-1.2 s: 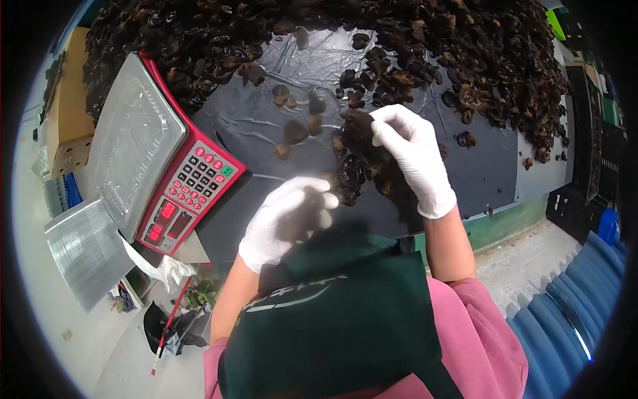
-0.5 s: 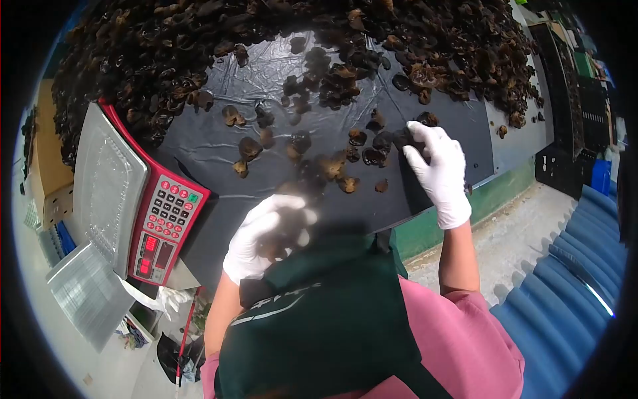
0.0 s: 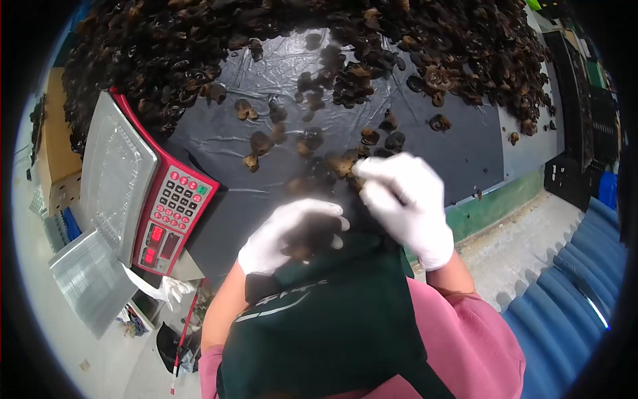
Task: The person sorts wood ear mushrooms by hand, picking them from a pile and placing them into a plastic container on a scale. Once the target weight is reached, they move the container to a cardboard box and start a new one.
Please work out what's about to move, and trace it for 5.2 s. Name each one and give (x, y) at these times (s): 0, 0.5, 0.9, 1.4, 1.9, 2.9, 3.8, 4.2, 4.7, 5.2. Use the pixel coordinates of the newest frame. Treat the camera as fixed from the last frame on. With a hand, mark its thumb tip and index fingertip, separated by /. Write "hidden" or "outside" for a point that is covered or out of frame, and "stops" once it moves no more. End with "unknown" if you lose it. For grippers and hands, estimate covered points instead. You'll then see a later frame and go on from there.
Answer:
handful of wood ear mushrooms: (311, 235) (313, 238) (314, 247) (309, 243) (261, 232) (112, 187) stops
brown wood ear mushroom cluster: (343, 166) (343, 166) (350, 161) (358, 155) (309, 150) (378, 198) stops
left hand: (298, 212)/(334, 212) (306, 211)/(337, 214) (310, 238)/(340, 229) (298, 229)/(336, 219) (215, 208)/(260, 193) (73, 236)/(74, 215) (295, 202)/(287, 172) (286, 164)/(283, 137) (368, 210)/(386, 189) (289, 91)/(290, 72)
right hand: (367, 186)/(364, 173) (356, 225)/(345, 212) (340, 181)/(325, 168) (368, 149)/(353, 146) (294, 166)/(293, 154) (316, 51)/(309, 48) (399, 125)/(393, 114) (417, 96)/(411, 87) (395, 133)/(372, 129) (424, 82)/(408, 70)

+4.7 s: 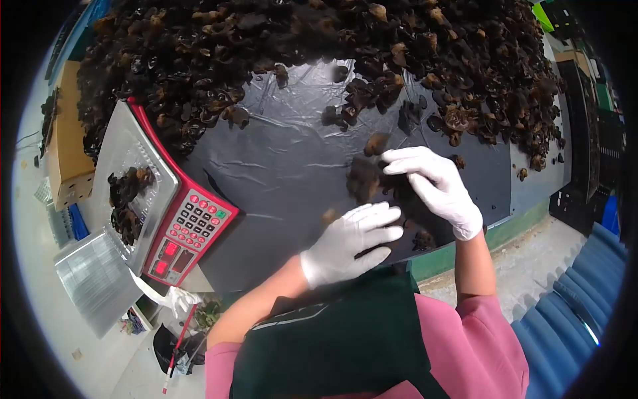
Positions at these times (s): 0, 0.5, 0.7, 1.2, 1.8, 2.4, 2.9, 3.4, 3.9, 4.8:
small handful of dark wood ear mushrooms: hidden hidden hidden hidden hidden hidden (406, 115) (336, 187) (321, 182) (267, 179)
wood ear mushroom piece: hidden (358, 141) (358, 141) (358, 141) (356, 163) hidden hidden hidden hidden hidden
left hand: (381, 247)/(400, 230) (315, 128)/(318, 109) (357, 108)/(352, 76) (331, 226)/(339, 219) (304, 186)/(317, 170) (288, 185)/(331, 181) (296, 192)/(327, 186) (330, 160)/(355, 161) (312, 157)/(337, 161) (245, 163)/(271, 152)
right hand: (413, 178)/(392, 172) (445, 126)/(431, 114) (415, 145)/(403, 134) (409, 186)/(396, 185) (361, 163)/(367, 162) (431, 155)/(426, 144) (415, 122)/(415, 112) (403, 93)/(406, 76) (412, 154)/(398, 148) (343, 255)/(341, 240)

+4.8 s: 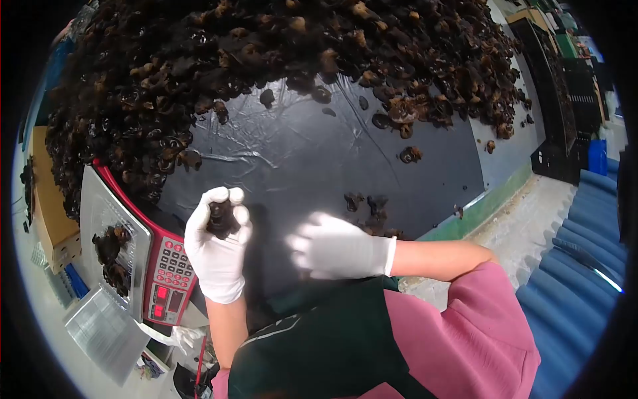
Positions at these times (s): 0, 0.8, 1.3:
small handful of dark wood ear mushrooms: (221, 217) (272, 241) (305, 248)
curled wood ear mushroom piece: (410, 155) (409, 156) (429, 223)
left hand: (199, 207)/(219, 192) (250, 219)/(277, 202) (292, 223)/(320, 218)
right hand: (315, 270)/(309, 255) (408, 160)/(410, 148) (426, 118)/(424, 109)

